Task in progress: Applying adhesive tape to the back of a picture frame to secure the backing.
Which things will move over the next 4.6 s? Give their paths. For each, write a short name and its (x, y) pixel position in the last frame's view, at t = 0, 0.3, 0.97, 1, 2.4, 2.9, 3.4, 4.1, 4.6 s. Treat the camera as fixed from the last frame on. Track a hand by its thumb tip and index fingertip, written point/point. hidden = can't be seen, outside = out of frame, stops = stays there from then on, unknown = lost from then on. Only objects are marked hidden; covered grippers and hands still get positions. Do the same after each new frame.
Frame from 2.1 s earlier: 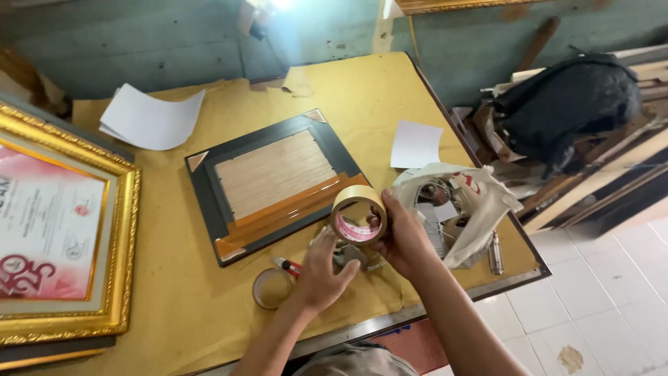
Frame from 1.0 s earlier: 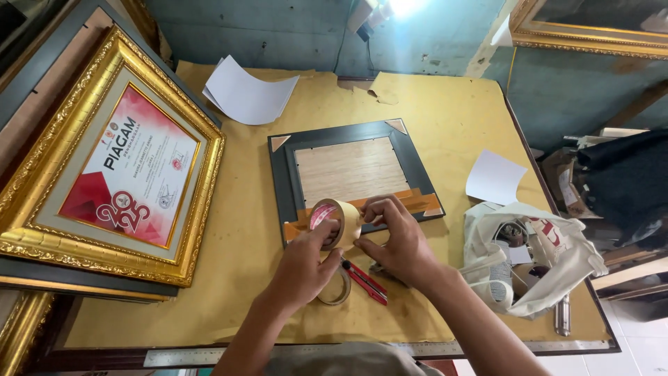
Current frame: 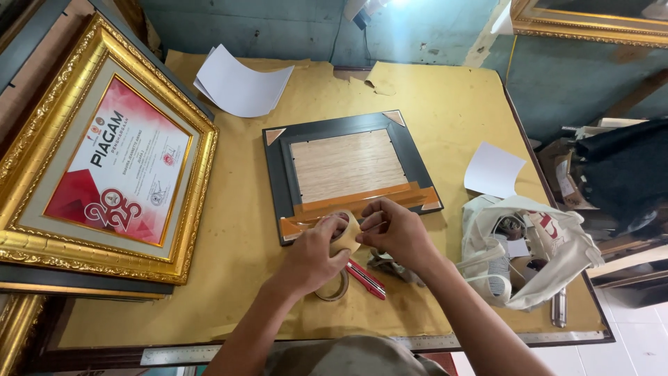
tan tape roll with red-printed core: (343, 231) (345, 233) (324, 218) (326, 219) (333, 223) (335, 224) (334, 224) (333, 224) hidden
left hand: (349, 252)/(350, 230) (346, 260)/(352, 224) (330, 235)/(332, 208) (333, 236)/(336, 211) (342, 232)/(340, 225) stops
right hand: (362, 241)/(362, 217) (376, 228)/(387, 213) (441, 197)/(455, 192) (441, 197)/(455, 192) (441, 206)/(453, 198) (440, 206)/(453, 199) (441, 207)/(451, 197) (441, 203)/(446, 200) (435, 201)/(440, 200)

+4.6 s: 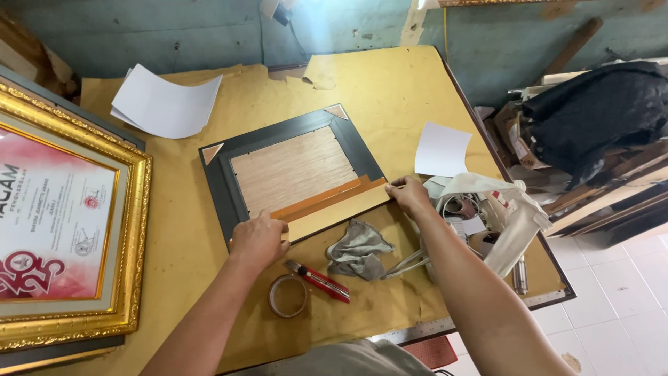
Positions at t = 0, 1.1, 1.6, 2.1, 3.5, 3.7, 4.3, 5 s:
gray cloth rag: (359, 251) (359, 251) (359, 251) (359, 251) (302, 221) (364, 195) (359, 199) (381, 187)
left hand: (287, 242)/(285, 234) (212, 275)/(213, 263) (211, 275)/(213, 263) (219, 271)/(215, 262) (224, 255)/(217, 249) (227, 256)/(216, 250) (235, 255)/(233, 244) (239, 251)/(235, 247)
right hand: (387, 189)/(394, 186) (387, 185)/(395, 181) (386, 185)/(394, 183) (386, 190)/(391, 177) (297, 240)/(286, 230) (363, 213)/(353, 198) (361, 215)/(351, 201) (382, 207)/(377, 185)

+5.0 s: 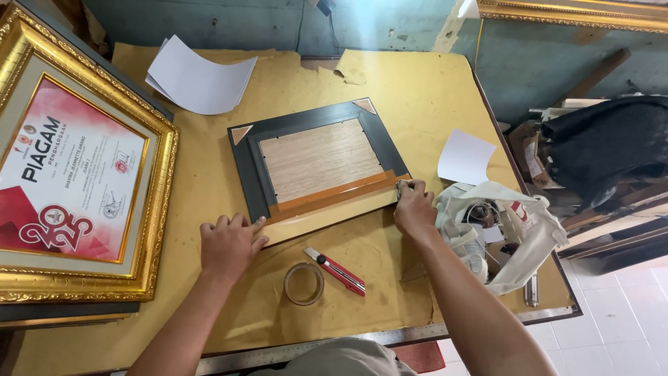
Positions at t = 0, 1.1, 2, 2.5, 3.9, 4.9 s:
gray cloth rag: (403, 188) (416, 195) (390, 191) (294, 223) (266, 220) (279, 230)
left hand: (265, 234)/(261, 230) (263, 235)/(264, 225) (262, 236)/(262, 222) (259, 236)/(259, 222) (230, 240)/(227, 220) (227, 242)/(227, 221)
right hand: (406, 207)/(403, 186) (421, 210)/(418, 187) (389, 214)/(385, 191) (303, 252)/(277, 230) (258, 251)/(239, 236) (276, 252)/(251, 254)

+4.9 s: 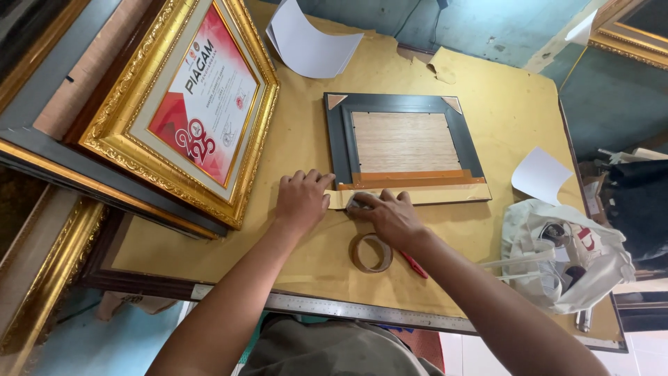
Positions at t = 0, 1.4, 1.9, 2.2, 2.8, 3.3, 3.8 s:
gray cloth rag: (357, 202) (380, 188) (435, 195) (418, 194) (451, 199) (464, 204) (447, 205)
left hand: (327, 198)/(330, 179) (324, 195)/(325, 183) (335, 196)/(330, 170) (413, 204)/(404, 181) (431, 222)/(416, 187) (431, 226)/(419, 187) (429, 227)/(420, 187)
right hand: (376, 216)/(348, 213) (381, 210)/(371, 193) (434, 212)/(425, 192) (414, 216)/(411, 193) (450, 221)/(449, 192) (466, 226)/(465, 197) (442, 224)/(445, 197)

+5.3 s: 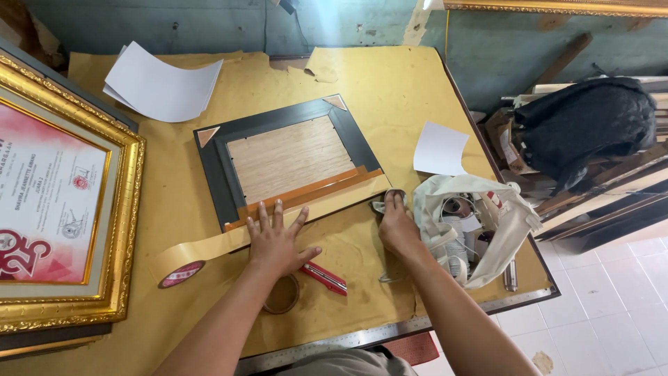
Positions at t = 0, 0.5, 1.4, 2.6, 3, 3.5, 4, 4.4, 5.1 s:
tan tape roll with red-printed core: (178, 266) (178, 266) (178, 266) (178, 266) (178, 266) (178, 266) (181, 258) (209, 277) (236, 264)
red utility knife: (324, 278) (323, 275) (266, 248) (254, 241) (257, 244) (266, 256) (285, 217) (284, 214) (303, 256)
left hand: (320, 248)/(305, 209) (314, 252)/(295, 219) (173, 317)/(145, 297) (194, 251)/(212, 230) (196, 249)/(212, 231) (193, 251)/(216, 231) (193, 259)/(167, 251) (223, 295)/(208, 297) (241, 277)/(231, 279)
right hand: (390, 222)/(392, 192) (322, 273)/(332, 250) (248, 273)/(257, 276) (233, 268)/(247, 273) (229, 278)/(246, 277) (241, 294)/(257, 293) (261, 251)/(272, 246) (266, 246)/(278, 243) (282, 269)/(281, 254)

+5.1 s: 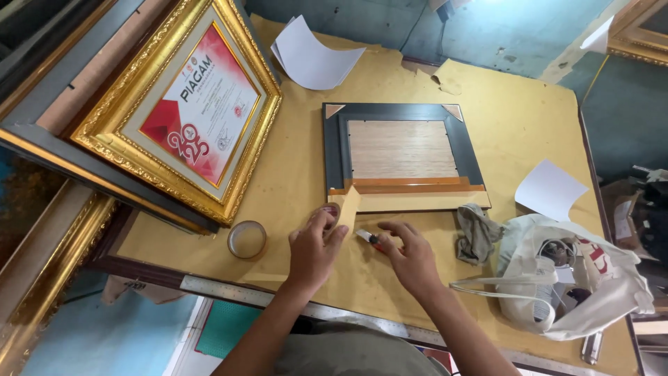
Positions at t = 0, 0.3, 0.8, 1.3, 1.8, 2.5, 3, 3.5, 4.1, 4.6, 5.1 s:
tan tape roll with red-printed core: (333, 219) (375, 238) (346, 252) stops
gray cloth rag: (476, 234) (476, 234) (467, 220) (390, 199) (366, 199) (379, 199) (365, 197) (352, 196) (378, 195) (377, 194) (448, 241)
red utility knife: (376, 241) (387, 251) stops
left hand: (346, 227)/(335, 227) (391, 266)/(384, 257) (362, 264)/(354, 244) (333, 223)/(332, 195) (332, 223)/(330, 195) (330, 223)/(329, 195) (330, 222)/(328, 195) (330, 223)/(327, 194) (330, 223)/(328, 195) (330, 223)/(332, 203) (322, 220)/(329, 206)
right hand: (379, 235)/(378, 224) (403, 203)/(379, 209) (455, 238)/(466, 215) (381, 213)/(375, 208) (356, 212)/(353, 211) (374, 214)/(364, 207) (359, 214)/(349, 208) (350, 211)/(341, 208) (374, 210)/(365, 198) (373, 209)/(364, 196) (457, 231)/(466, 209)

